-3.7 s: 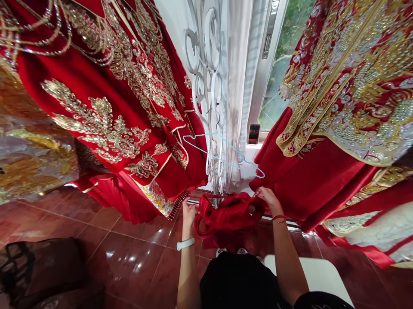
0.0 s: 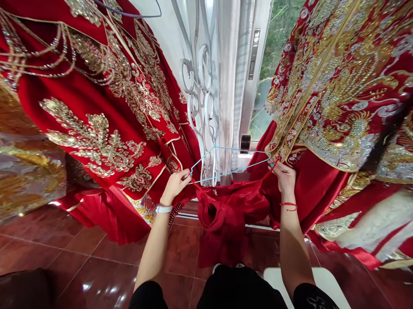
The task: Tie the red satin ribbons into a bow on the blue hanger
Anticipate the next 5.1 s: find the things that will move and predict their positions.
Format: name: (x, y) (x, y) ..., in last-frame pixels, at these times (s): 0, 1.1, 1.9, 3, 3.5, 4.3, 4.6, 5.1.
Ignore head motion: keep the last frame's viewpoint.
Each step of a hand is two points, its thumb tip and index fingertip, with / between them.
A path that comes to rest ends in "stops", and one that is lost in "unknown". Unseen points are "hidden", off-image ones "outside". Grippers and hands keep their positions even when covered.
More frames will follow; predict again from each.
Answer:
red satin dress: (226, 209) (225, 210) (221, 213) (218, 216) (218, 211) (218, 213) (223, 207) (224, 206)
light blue wire hanger: (225, 165) (219, 163) (218, 163) (217, 165) (214, 165) (216, 165) (217, 161) (218, 163)
left hand: (190, 177)/(184, 181) (192, 174)/(191, 174) (187, 217)/(185, 217) (169, 198)/(163, 192) (187, 176)/(186, 173) (189, 179)/(183, 169) (188, 176)/(185, 170) (189, 176)/(185, 172)

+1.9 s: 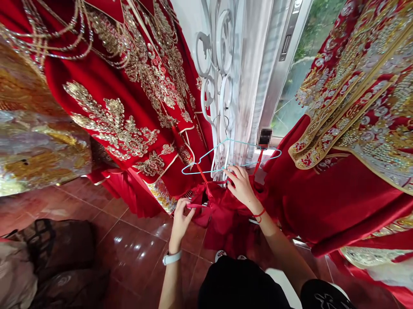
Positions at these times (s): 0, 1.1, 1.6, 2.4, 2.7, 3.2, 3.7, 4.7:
red satin dress: (227, 210) (224, 212) (224, 209) (224, 211) (231, 205) (231, 204) (234, 203) (235, 203)
left hand: (193, 208)/(192, 207) (178, 187)/(174, 180) (196, 169)/(196, 165) (199, 171)/(193, 161) (198, 168)/(196, 162) stops
right hand: (231, 181)/(221, 170) (227, 183)/(217, 175) (228, 183)/(217, 175) (231, 187)/(221, 179) (259, 191)/(258, 187) (271, 185)/(270, 185) (292, 164)/(288, 163) (271, 148)/(268, 148)

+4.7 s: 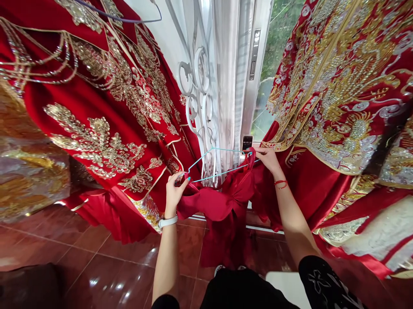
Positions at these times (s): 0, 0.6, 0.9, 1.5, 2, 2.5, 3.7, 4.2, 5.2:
red satin dress: (226, 206) (225, 206) (221, 205) (216, 211) (209, 211) (213, 208) (213, 207) (214, 208) (222, 201)
left hand: (188, 178)/(186, 173) (188, 178)/(185, 172) (176, 191)/(167, 184) (176, 201)/(178, 199) (169, 183)/(171, 185) (184, 176)/(188, 174) (179, 171)/(182, 166) (189, 175)/(186, 170) (188, 171)/(185, 169)
right hand: (251, 151)/(248, 152) (248, 162)/(245, 155) (249, 168)/(245, 159) (216, 188)/(206, 176) (215, 190)/(204, 180) (214, 190)/(204, 181) (215, 191)/(204, 181) (214, 191)/(205, 180) (254, 150)/(250, 151)

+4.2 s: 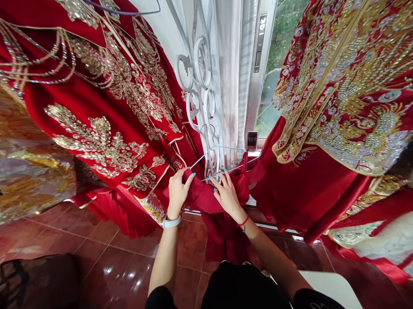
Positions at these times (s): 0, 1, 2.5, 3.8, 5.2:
red satin dress: (218, 207) (226, 200) (228, 199) (222, 205) (222, 201)
left hand: (192, 174)/(190, 168) (191, 169)/(189, 167) (244, 163)/(249, 160) (186, 169)/(185, 161) (193, 221)/(186, 211)
right hand: (218, 190)/(209, 178) (260, 148)/(255, 148) (245, 158)/(242, 154) (244, 159)/(240, 152) (258, 199)/(262, 189)

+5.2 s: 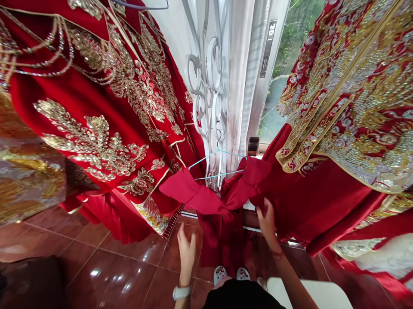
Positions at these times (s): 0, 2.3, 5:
red satin dress: (223, 208) (222, 219) (216, 232)
left hand: (191, 228)/(184, 217) (172, 189)/(171, 185) (195, 187)/(193, 186)
right hand: (260, 207)/(263, 197) (261, 179)/(259, 173) (229, 193)/(220, 177)

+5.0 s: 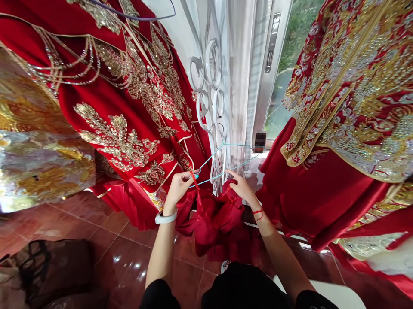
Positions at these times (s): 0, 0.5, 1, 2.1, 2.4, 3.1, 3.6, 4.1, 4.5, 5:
red satin dress: (218, 221) (222, 218) (232, 218) (233, 219) (233, 218) (235, 208) (234, 209) (230, 210) (225, 214) (226, 215)
light blue wire hanger: (223, 163) (228, 158) (234, 157) (234, 157) (233, 157) (230, 162) stops
left hand: (199, 178)/(198, 178) (205, 175)/(205, 174) (208, 174)/(208, 174) (209, 175)/(211, 175) (208, 174)/(209, 174) (199, 174)/(199, 175) (200, 174)/(200, 175) (199, 207)/(200, 203) (186, 202)/(184, 201) (185, 198)/(188, 194)
right hand: (232, 186)/(224, 171) (244, 188)/(238, 176) (265, 188)/(263, 189) (266, 194)/(264, 195) (268, 183)/(273, 190) (274, 155)/(273, 152) (257, 154)/(257, 153) (249, 166)/(243, 159) (232, 181)/(223, 174) (233, 182)/(223, 175)

